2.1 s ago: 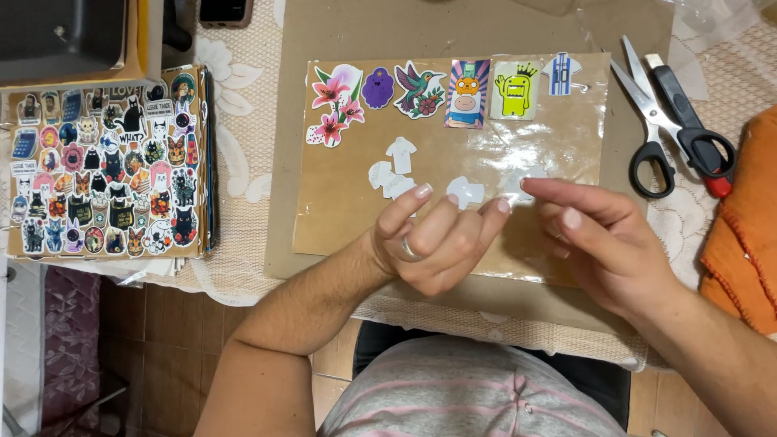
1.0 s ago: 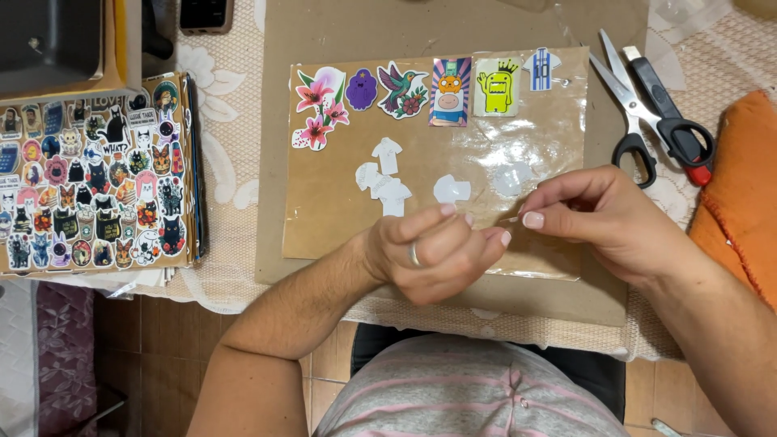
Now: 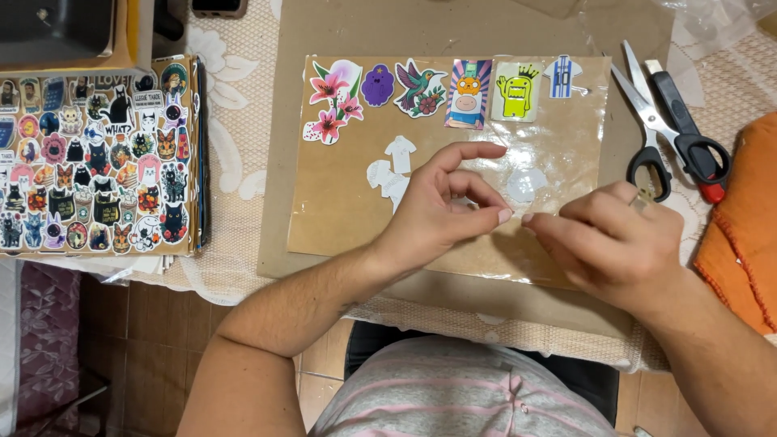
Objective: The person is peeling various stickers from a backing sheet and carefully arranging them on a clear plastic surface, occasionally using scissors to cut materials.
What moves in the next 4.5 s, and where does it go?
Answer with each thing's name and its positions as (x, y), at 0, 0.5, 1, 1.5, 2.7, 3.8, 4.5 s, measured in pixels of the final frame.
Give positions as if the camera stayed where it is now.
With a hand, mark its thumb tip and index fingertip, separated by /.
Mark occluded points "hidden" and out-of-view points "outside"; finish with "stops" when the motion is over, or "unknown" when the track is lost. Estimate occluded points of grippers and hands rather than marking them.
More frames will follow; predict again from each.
black-handled scissors: (656, 123) (656, 123) (656, 123) (655, 127) (530, 218) (618, 153) (618, 137)
small strip of clear tape: (517, 217) (521, 221) (523, 209) (507, 163) (515, 179) (517, 166) (537, 176)
left hand: (509, 213)/(505, 156) (511, 212)/(515, 179) (514, 207)/(516, 199) (490, 173)/(499, 160) (497, 185)/(507, 173) (496, 179)/(512, 171) (504, 202)/(519, 139)
right hand: (544, 219)/(534, 221) (542, 225)/(547, 219) (533, 218)/(537, 201) (662, 179)/(676, 128) (493, 256)/(517, 238) (605, 185)/(639, 126) (547, 208)/(549, 176)

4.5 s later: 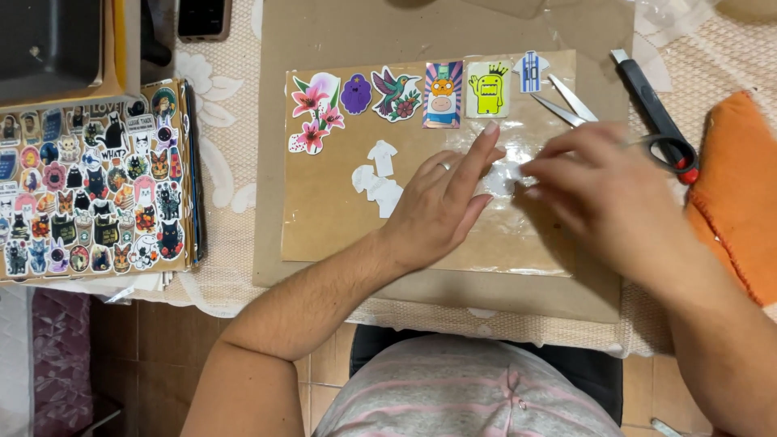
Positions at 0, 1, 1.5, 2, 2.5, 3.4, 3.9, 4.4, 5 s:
black-handled scissors: (601, 130) (601, 130) (601, 130) (601, 130) (601, 130) (603, 130) (612, 156) stops
black number 10 jersey sticker: (500, 180) (500, 180) (500, 180) (496, 178) (493, 215) (489, 180) (498, 198) (524, 163) (364, 123)
left hand: (485, 198)/(489, 135) (489, 203)/(458, 114) (451, 175)/(421, 105) (444, 167)/(419, 104) (479, 211)/(472, 142) (486, 188)/(469, 119) (488, 201)/(497, 150) (486, 194)/(468, 120) (368, 219)/(319, 149)
right hand: (524, 199)/(524, 168) (527, 167)/(533, 175) (536, 224)/(502, 201) (537, 207)/(501, 177) (541, 260)/(517, 219) (624, 154)/(594, 134) (518, 197)/(516, 193) (546, 160)/(547, 157) (373, 122)/(379, 92)

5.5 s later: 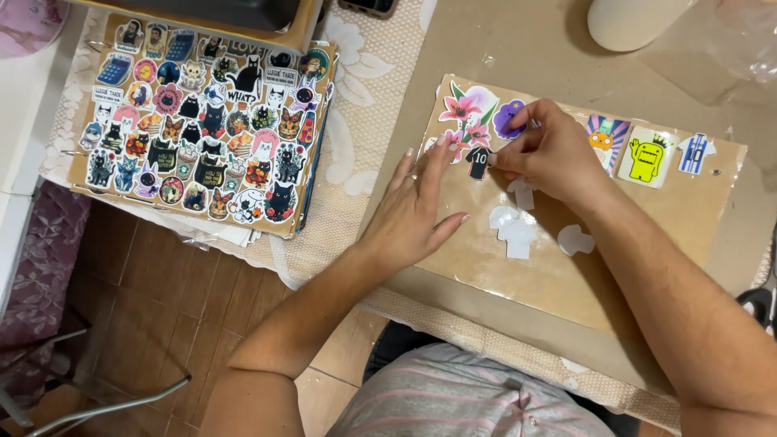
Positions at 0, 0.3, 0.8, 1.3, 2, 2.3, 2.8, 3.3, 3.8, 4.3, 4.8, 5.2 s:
black and orange number 10 jersey sticker: (575, 240) (575, 240) (575, 240) (575, 240) (575, 240) (584, 241) (590, 234) (612, 260) (557, 255) (535, 239) (517, 155) (507, 155)
white-backed shirt-shaped sticker: (522, 193) (522, 193) (522, 193) (522, 193) (522, 193) (522, 193) (522, 193) (551, 219) (544, 223) stops
white-backed shirt-shaped sticker: (501, 217) (501, 217) (501, 217) (501, 217) (501, 217) (501, 217) (501, 217) (532, 249) (527, 249) (523, 248) stops
white-backed shirt-shaped sticker: (518, 237) (518, 237) (518, 237) (518, 237) (518, 237) (518, 237) (518, 237) (533, 278) (523, 281) stops
left hand: (467, 216)/(445, 137) (469, 216)/(466, 145) (469, 204)/(486, 135) (546, 268)/(575, 216) (540, 252)/(548, 170) (475, 202)/(479, 169) (480, 202)/(491, 173) (556, 272)/(555, 207) (556, 255)/(554, 243) (531, 237)/(536, 234) (485, 189)/(483, 138) (492, 204)/(497, 152)
right hand: (497, 166)/(512, 134) (502, 165)/(513, 131) (533, 150)/(541, 127) (605, 254)/(615, 228) (627, 249)/(630, 246) (585, 262)/(584, 247) (599, 261)/(600, 233) (669, 279)/(634, 273) (576, 302)/(565, 248) (559, 273)/(573, 228) (536, 154)/(541, 133) (526, 157)/(548, 124)

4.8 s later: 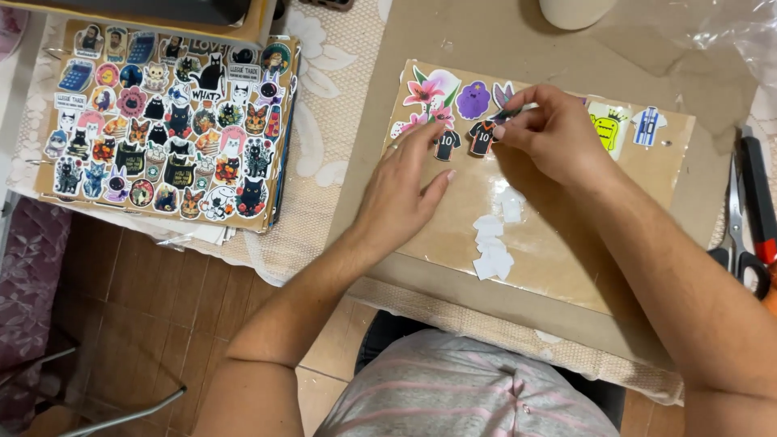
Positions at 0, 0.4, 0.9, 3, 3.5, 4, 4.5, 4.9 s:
left hand: (448, 171)/(442, 120) (459, 187)/(459, 134) (479, 207)/(473, 140) unknown
right hand: (499, 135)/(503, 115) (490, 139)/(509, 105) (483, 136)/(499, 108) outside outside outside outside outside

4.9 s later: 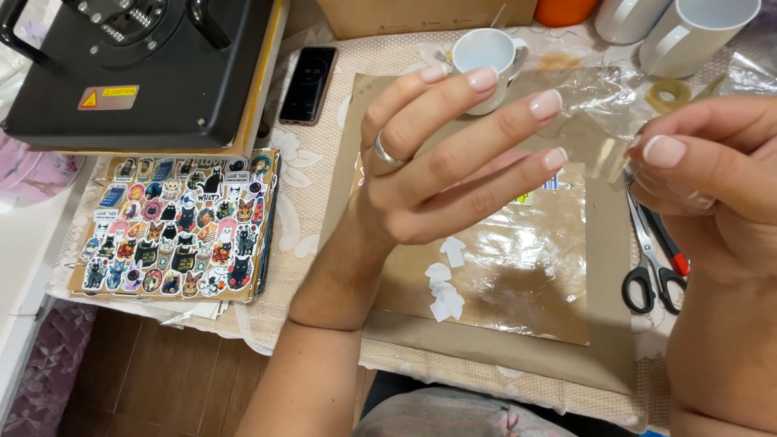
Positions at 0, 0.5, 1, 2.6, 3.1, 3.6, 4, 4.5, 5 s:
wide piece of clear tape: (601, 152) (591, 140) (592, 140) (583, 134) (578, 134) (574, 139) (601, 128) (581, 122) (591, 112)
left hand: (549, 135)/(563, 145) (547, 155)/(548, 153) (550, 140)/(548, 116) (532, 135)/(539, 112) (551, 133)/(547, 125) (548, 142)/(557, 121) (561, 144)/(569, 118) (555, 125)/(561, 112) (551, 126)/(554, 103)
right hand: (653, 152)/(635, 144) (634, 148)/(630, 137) (629, 152)/(642, 135) (637, 146)/(651, 162) unknown

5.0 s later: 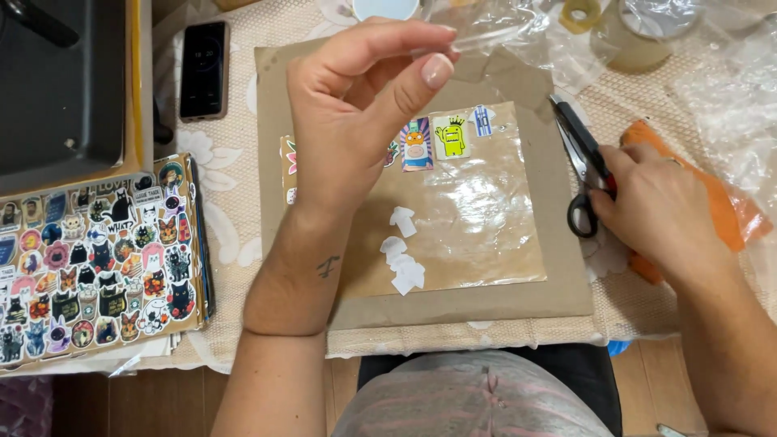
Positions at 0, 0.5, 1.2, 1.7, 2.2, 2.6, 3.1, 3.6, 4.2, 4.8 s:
black-handled scissors: (584, 177) (586, 189) (532, 176) (537, 165) (533, 154) (528, 157) (536, 176) (534, 182) (548, 183) (552, 189)
white-backed shirt-shaped sticker: (403, 221) (403, 221) (403, 221) (403, 221) (403, 221) (403, 221) (403, 221) (403, 221) (403, 221) (422, 244)
wide piece of clear tape: (483, 40) (502, 78) (543, 110) (539, 121) (526, 89) (519, 126) (511, 167) hidden hidden hidden
left hand: (444, 65)/(442, 38) (472, 85)/(467, 66) (510, 117)/(510, 106) (513, 116)/(518, 98) (520, 103)/(500, 62) (513, 97)/(503, 51) (435, 177)/(472, 168) (393, 223)/(396, 211) (394, 219)/(401, 205) (398, 271)/(376, 192)
right hand: (600, 192)/(602, 162) (597, 222)/(593, 179) (480, 207)/(511, 194) (503, 173)/(513, 177) (536, 152)/(536, 157) (538, 152)/(538, 149) (554, 209)/(549, 162) (565, 219)/(554, 182) (571, 219)/(567, 182) (436, 244)/(425, 231)

